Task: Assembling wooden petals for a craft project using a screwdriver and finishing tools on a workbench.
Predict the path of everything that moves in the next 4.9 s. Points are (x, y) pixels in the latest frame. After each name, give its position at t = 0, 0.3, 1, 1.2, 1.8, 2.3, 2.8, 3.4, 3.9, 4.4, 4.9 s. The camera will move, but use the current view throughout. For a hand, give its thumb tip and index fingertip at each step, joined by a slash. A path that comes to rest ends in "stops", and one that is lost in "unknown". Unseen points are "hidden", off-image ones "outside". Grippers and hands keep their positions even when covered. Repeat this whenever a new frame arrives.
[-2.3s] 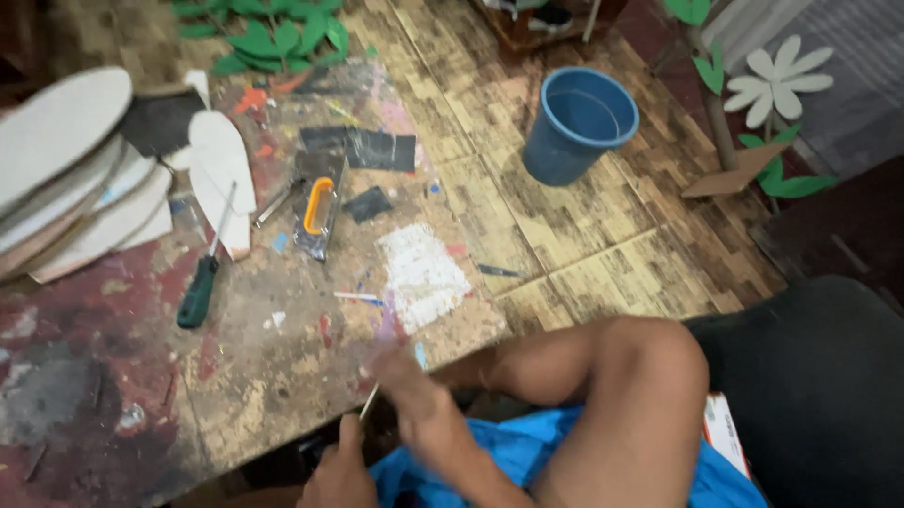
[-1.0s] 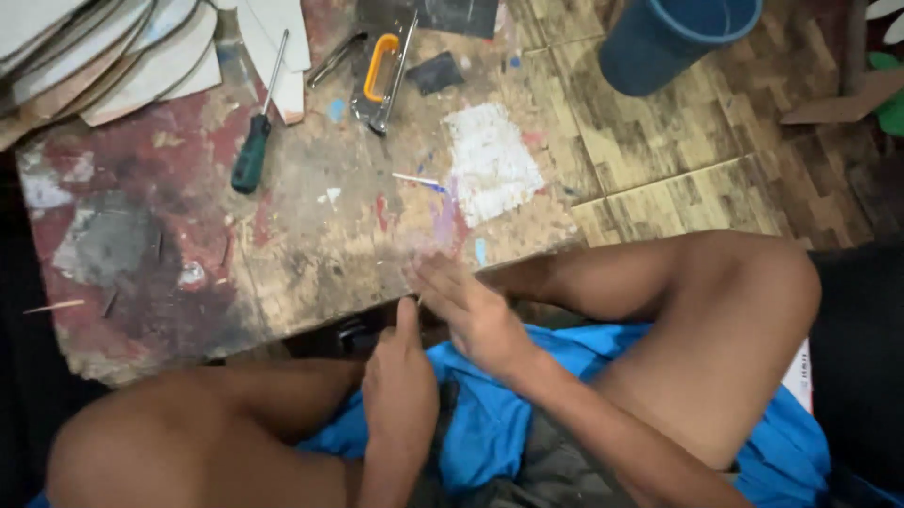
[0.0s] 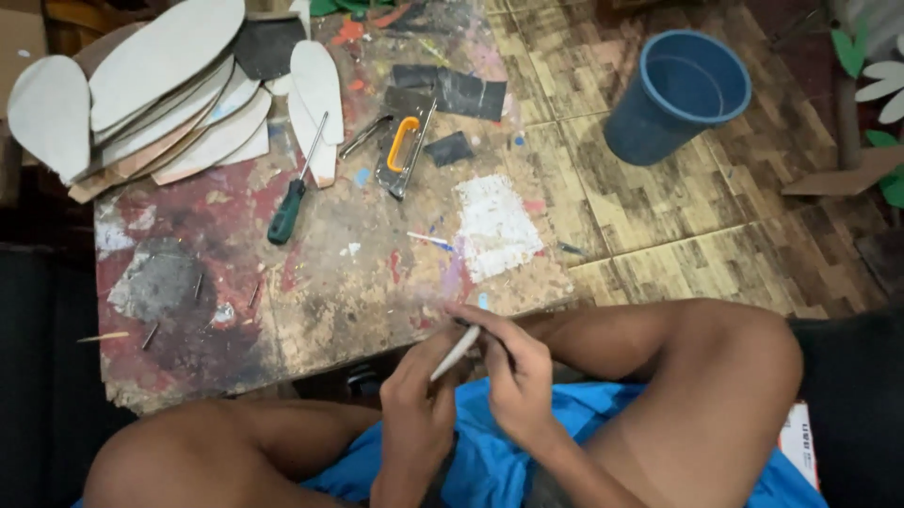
white wooden petal: (453, 354) (468, 355) (444, 346) (444, 350) (389, 348) (320, 363) (362, 380) (372, 394) (356, 394) (38, 353) (276, 320)
small folded dark sandpaper piece: (477, 339) (492, 328) (460, 333) (453, 335) (437, 337) (447, 368) (459, 357) (401, 278) stops
small flat dark sandpaper piece: (448, 148) (448, 148) (448, 148) (448, 148) (448, 148) (448, 148) (448, 148) (448, 148) (439, 154) (507, 257) (480, 251)
left hand: (448, 367)/(458, 331) (469, 344)/(486, 323) (446, 350)/(455, 318) (442, 362)/(457, 328) (396, 342)/(397, 332) (267, 358)/(290, 320) (287, 344)/(368, 309) (323, 336)/(354, 312) (307, 333)/(347, 306) outside (306, 286)/(314, 281)
right hand: (486, 336)/(455, 313) (508, 350)/(490, 301) (497, 350)/(463, 311) (493, 347)/(460, 309) (462, 347)/(430, 314) (432, 363)/(433, 370) (443, 341)/(442, 343) (418, 287)/(416, 255) (434, 165)/(431, 146) (503, 223)/(499, 223) (345, 122)/(354, 99)

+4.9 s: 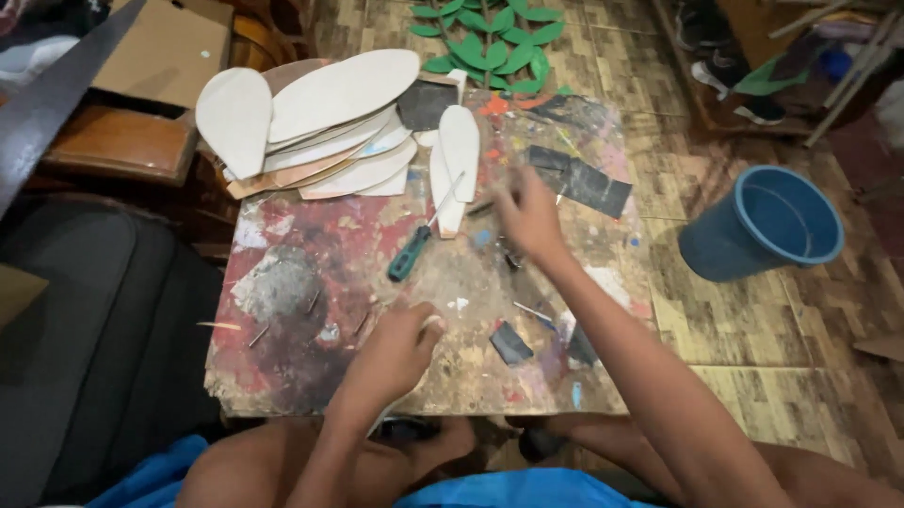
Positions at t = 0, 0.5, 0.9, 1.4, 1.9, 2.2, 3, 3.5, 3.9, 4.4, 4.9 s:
white wooden petal: (410, 360) (393, 333) (343, 352) (343, 332) (359, 359) (358, 340) (353, 357) stops
wooden petal with one yellow side: (459, 150) (459, 147) (526, 67) (619, 360) (610, 389) (595, 387) (541, 367) (545, 371) (544, 372) (406, 191) (391, 204)
white wooden petal with a bare tip: (446, 195) (446, 195) (446, 195) (446, 195) (446, 195) (446, 195) (446, 195) (446, 195) (446, 195) (446, 195) (449, 157)
left hand: (438, 333)/(440, 328) (396, 317)/(399, 314) (335, 282)/(343, 271) (320, 274)/(332, 261) (346, 294)/(355, 267) (411, 366)/(396, 336) (528, 404)/(520, 376) (504, 404)/(510, 376) (514, 419)/(516, 396) (394, 210)/(378, 201) (450, 183)/(436, 179)
right hand: (499, 188)/(509, 169) (442, 166)/(475, 153) (494, 110)/(539, 80) (613, 372)/(630, 328) (612, 407)/(623, 375) (584, 412)/(610, 376) (585, 386)/(570, 383) (606, 361)/(609, 326) (603, 365)/(605, 332) (594, 367)/(597, 334) (596, 360)/(600, 327)

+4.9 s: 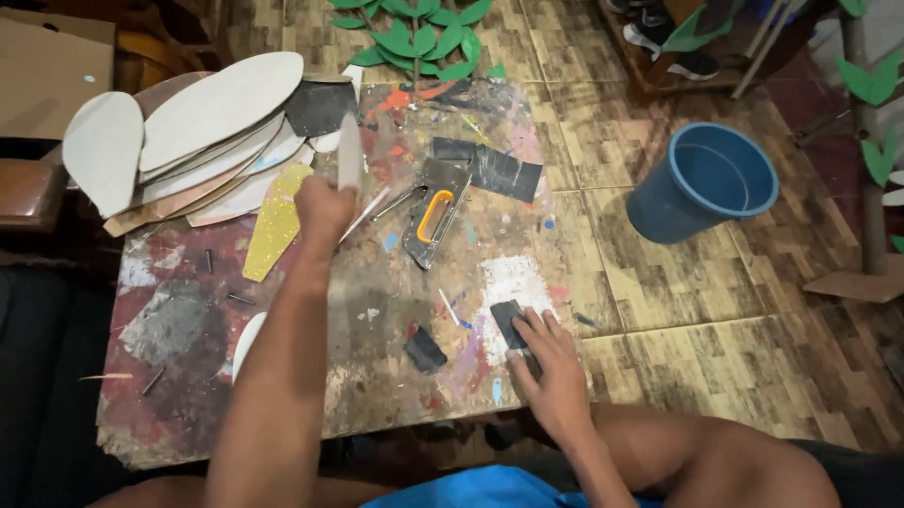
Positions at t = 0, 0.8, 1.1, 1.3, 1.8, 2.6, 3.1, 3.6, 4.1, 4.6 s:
white wooden petal with a bare tip: (349, 162) (382, 202) (433, 323) (433, 332) (440, 347) (455, 412) (388, 387) (325, 364) (338, 369) (358, 367)
green-handled screwdriver: (345, 236) (333, 267) (333, 267) (333, 267) (333, 267) (333, 267) (333, 267) (325, 257) (335, 255) (340, 256)
left hand: (354, 189)/(341, 186) (398, 241)/(397, 224) (449, 349)/(444, 343) (442, 365)/(433, 354) (444, 367)/(449, 369) (475, 441)/(463, 364) (361, 385)/(366, 341) (351, 367)/(344, 339) (363, 374)/(358, 349) (380, 377)/(368, 350)
right hand: (511, 356)/(515, 320) (501, 370)/(508, 331) (486, 404)/(489, 431) (472, 430)/(472, 453) (466, 428)/(460, 453) (503, 421)/(517, 441) (401, 300)/(410, 317) (334, 234)/(361, 252) (359, 242)/(364, 264) (362, 302)/(367, 326)

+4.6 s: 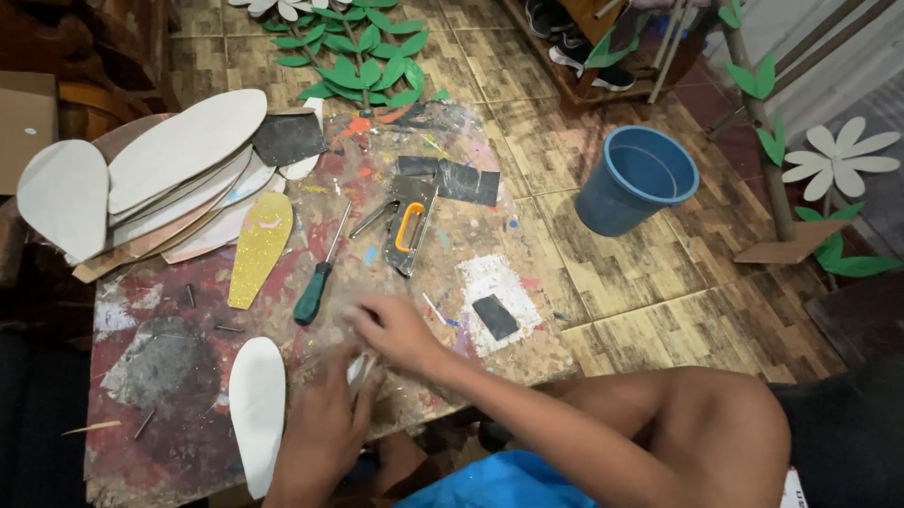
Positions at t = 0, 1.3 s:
white wooden petal with a bare tip: (356, 371) (368, 449)
left hand: (378, 378)/(362, 356) (449, 412)/(451, 431)
right hand: (351, 310)/(359, 332) (452, 415)/(474, 450)

